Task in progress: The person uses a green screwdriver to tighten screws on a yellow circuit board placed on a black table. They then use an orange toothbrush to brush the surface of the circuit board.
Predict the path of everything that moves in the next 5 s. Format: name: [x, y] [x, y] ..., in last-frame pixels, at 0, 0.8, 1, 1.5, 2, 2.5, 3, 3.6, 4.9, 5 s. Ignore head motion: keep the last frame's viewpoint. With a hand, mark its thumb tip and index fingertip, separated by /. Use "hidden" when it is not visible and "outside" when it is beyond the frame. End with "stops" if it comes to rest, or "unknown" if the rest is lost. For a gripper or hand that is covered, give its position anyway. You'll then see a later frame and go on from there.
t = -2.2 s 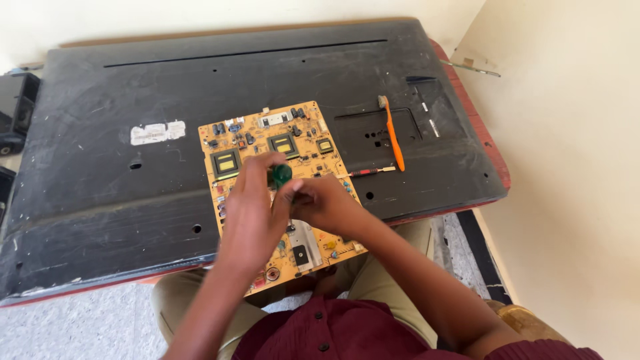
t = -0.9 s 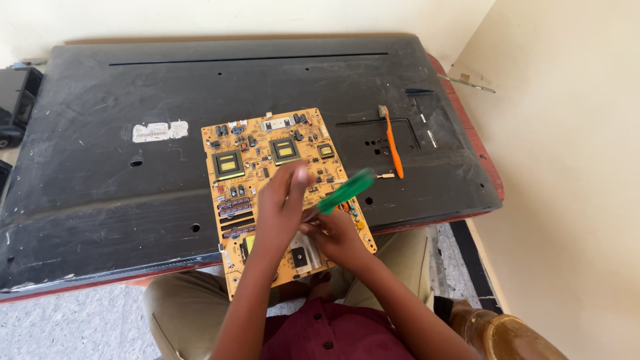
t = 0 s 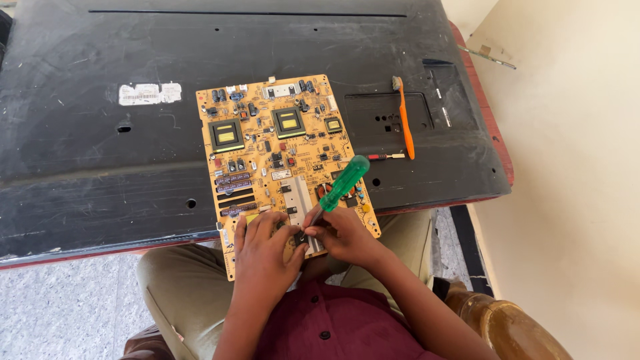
green screwdriver: [336, 193] [313, 190] [314, 204] [314, 244] [357, 233] [401, 222] [414, 206] [390, 136] [400, 113] [400, 113]
yellow circuit board: [285, 170] [285, 170] [285, 170] [285, 170] [285, 170] [291, 169] [295, 158] stops
orange toothbrush: [404, 118] [404, 118] [404, 118] [404, 118] [404, 118] [404, 118] [404, 118] [404, 118] [448, 110] [410, 132]
left hand: [304, 248]/[297, 230] [342, 166]/[328, 161] [320, 169]/[319, 177] [350, 231]/[336, 213] [229, 222]/[210, 215] [227, 246]/[250, 242] [225, 254]/[226, 253] [335, 229]/[312, 164] [225, 216]/[218, 234] [229, 220]/[219, 229]
right hand: [308, 231]/[310, 226] [316, 232]/[310, 213] [308, 229]/[305, 200] [324, 271]/[312, 239] [320, 246]/[358, 228] [414, 254]/[392, 203] [432, 207]/[417, 200] [375, 166]/[380, 149] [445, 138]/[448, 130] [414, 150]/[412, 146]

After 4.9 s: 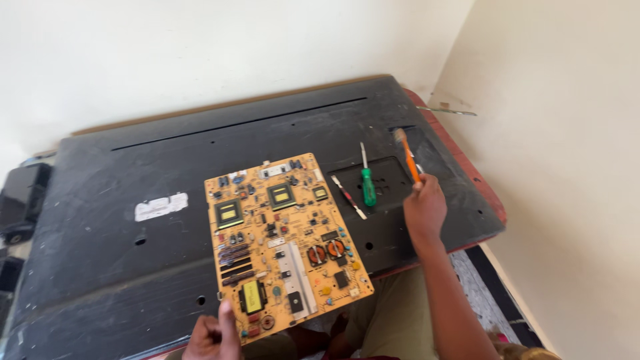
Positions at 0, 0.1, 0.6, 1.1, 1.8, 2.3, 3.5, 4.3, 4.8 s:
orange toothbrush: [410, 162] [382, 188] [307, 253] [328, 245] [305, 275] [305, 270] [324, 299] [335, 285] [346, 257]
left hand: [229, 308]/[226, 328] [233, 312]/[226, 323] [275, 294]/[248, 272] [273, 293]/[249, 271] [269, 297]/[260, 276] [268, 297]/[258, 277] stops
right hand: [416, 186]/[416, 178] [390, 204]/[389, 200] [333, 252]/[333, 256] [341, 267]/[340, 251] [329, 291]/[318, 272] [331, 284]/[320, 267] [350, 308]/[337, 296] [366, 285]/[354, 275] [375, 262]/[364, 254]

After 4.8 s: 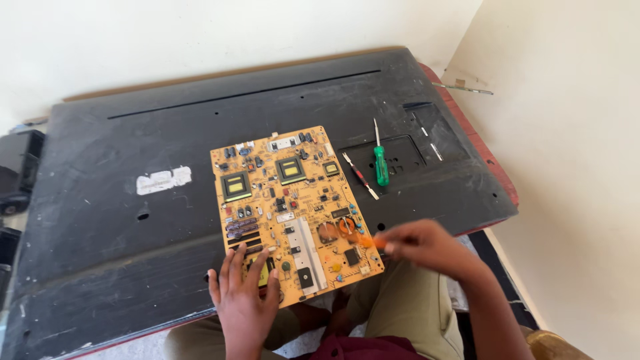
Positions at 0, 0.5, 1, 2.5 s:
orange toothbrush: [360, 239] [328, 212] [292, 215] [258, 222]
left hand: [274, 274]/[263, 253] [262, 272]/[238, 250] [257, 271]/[246, 255] [263, 275]/[250, 261]
right hand: [389, 246]/[377, 236] [362, 230]/[351, 218] [311, 231]/[299, 217] [281, 248]/[274, 231]

